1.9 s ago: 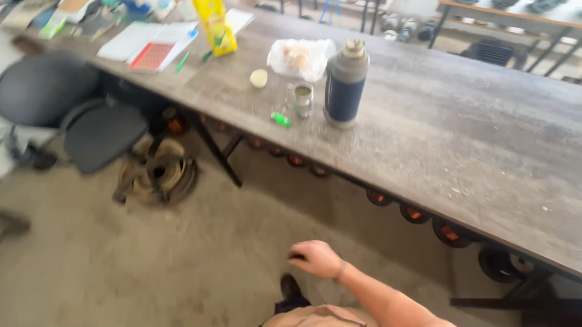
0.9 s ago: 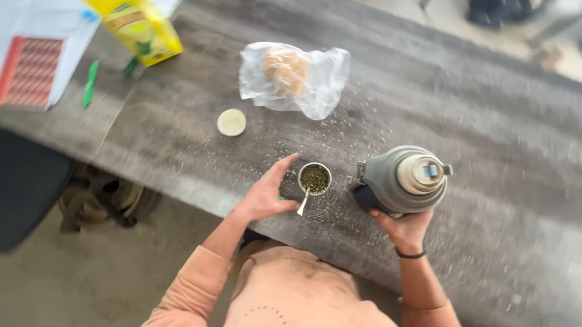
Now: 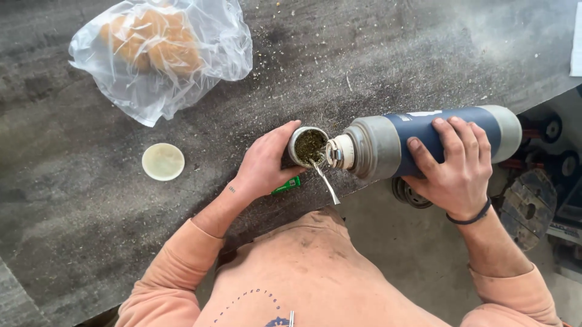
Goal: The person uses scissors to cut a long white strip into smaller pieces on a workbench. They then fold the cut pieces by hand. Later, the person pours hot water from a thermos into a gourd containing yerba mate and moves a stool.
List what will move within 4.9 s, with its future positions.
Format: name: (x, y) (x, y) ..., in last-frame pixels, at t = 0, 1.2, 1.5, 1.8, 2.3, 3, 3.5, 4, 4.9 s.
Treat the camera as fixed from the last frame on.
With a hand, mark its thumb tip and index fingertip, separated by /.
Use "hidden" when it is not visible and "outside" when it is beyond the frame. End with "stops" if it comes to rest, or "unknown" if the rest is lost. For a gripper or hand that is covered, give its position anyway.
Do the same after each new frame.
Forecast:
blue and grey thermos: (423, 143) (408, 118) (390, 123) (424, 118) (462, 171) (459, 167) (463, 174) (498, 209) (532, 211)
metal mate gourd with straw: (308, 147) (304, 129) (310, 138) (313, 154) (358, 233) (362, 273) (366, 279) (424, 275) (421, 208)
left hand: (303, 169)/(295, 119) (303, 173)/(286, 110) (305, 172)/(294, 123) (309, 177)/(294, 129) (355, 258)/(354, 177) (371, 316)/(378, 220) (373, 322)/(382, 225) (339, 240)/(358, 174) (312, 177)/(318, 125)
right hand: (403, 167)/(410, 138) (384, 157)/(411, 122) (364, 151)/(419, 121) (363, 153)/(404, 122) (379, 167)/(417, 140) (370, 174)/(389, 150) (366, 177)/(385, 154) (375, 184)/(398, 166) (414, 181)/(458, 160)

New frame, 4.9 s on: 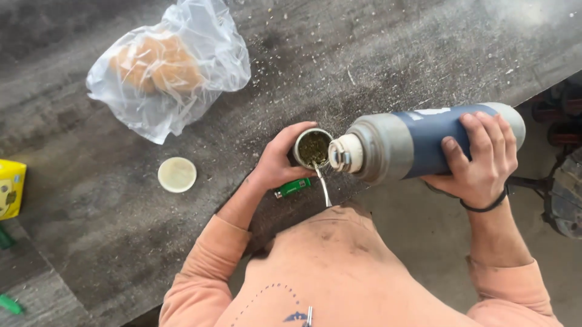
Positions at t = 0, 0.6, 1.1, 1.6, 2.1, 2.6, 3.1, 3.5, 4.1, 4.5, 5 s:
blue and grey thermos: (424, 144) (420, 126) (411, 118) (386, 122) (401, 122) (410, 146) (403, 150) (403, 147) (401, 144) (386, 159) (377, 164)
metal mate gourd with straw: (313, 149) (312, 145) (309, 142) (314, 142) (303, 150) (324, 232) (329, 276) (319, 282) (321, 257) (324, 262) (312, 300)
left hand: (316, 175)/(313, 124) (315, 171)/(311, 121) (316, 168)/(309, 118) (318, 168)/(313, 117) (313, 180)/(299, 123) (328, 273)/(314, 174) (327, 310)/(321, 213) (320, 324)/(314, 220) (325, 304)/(316, 205) (328, 302)/(329, 205) outside/(323, 236)
right hand: (414, 164)/(448, 134) (420, 161)/(434, 131) (411, 154)/(429, 124) (381, 155)/(434, 124) (369, 155)/(398, 132) (364, 165)/(383, 143) (360, 168)/(380, 143) (359, 166)/(384, 140) (355, 161)/(376, 136) (349, 164)/(362, 142) (336, 177)/(361, 143)

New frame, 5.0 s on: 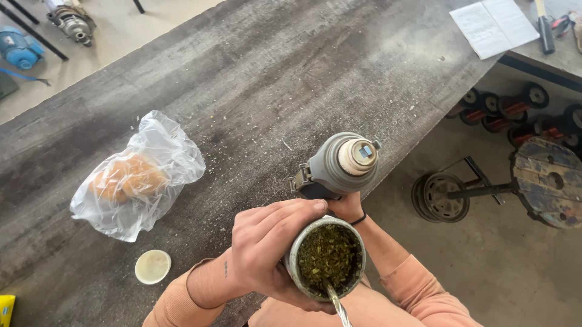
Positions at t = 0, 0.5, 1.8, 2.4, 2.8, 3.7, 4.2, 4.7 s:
blue and grey thermos: (338, 167) (329, 166) (400, 184) (393, 137) (393, 137) hidden hidden hidden
metal mate gourd with straw: (326, 258) (305, 283) (292, 196) (329, 170) (329, 170) hidden hidden hidden
stool with round worn blue wooden seat: (546, 182) (546, 182) (546, 182) (546, 182) (546, 182) (546, 182) outside outside
left hand: (338, 306)/(317, 206) outside/(301, 221) (303, 218)/(287, 178) (345, 168)/(336, 148) (248, 95)/(228, 74) (387, 269)/(389, 252) (397, 294)/(390, 283) (454, 236)/(442, 216)
right hand: (317, 202)/(325, 169) (308, 201)/(316, 178) (359, 199)/(381, 181) (411, 251)/(420, 237) (407, 267)/(409, 260) (430, 239)/(431, 232) (506, 198)/(521, 188) (560, 274)/outside

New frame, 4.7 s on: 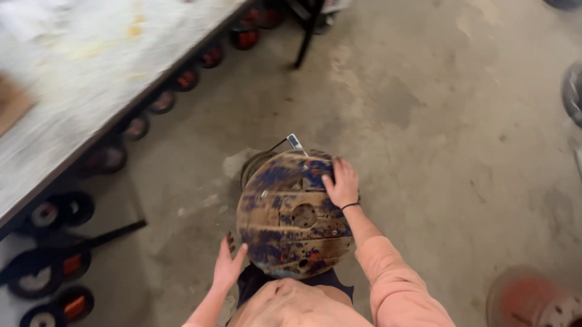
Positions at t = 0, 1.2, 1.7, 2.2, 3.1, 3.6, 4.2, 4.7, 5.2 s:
stool with round worn blue wooden seat: (299, 214) outside (525, 8) outside outside outside outside outside outside
left hand: (246, 247)/(228, 234) (330, 173)/(321, 154) (363, 118)/(355, 96) (378, 85)/(367, 66) (409, 92)/(402, 71) (502, 89)/(508, 73) (370, 67)/(362, 72) (324, 45)/(323, 41) outside
right hand: (326, 176)/(336, 158) (401, 95)/(425, 79) (448, 92)/(476, 83) (381, 113)/(411, 107) (445, 114)/(476, 122) (357, 118)/(380, 115) (398, 146)/(421, 151) (385, 62)/(412, 43) outside

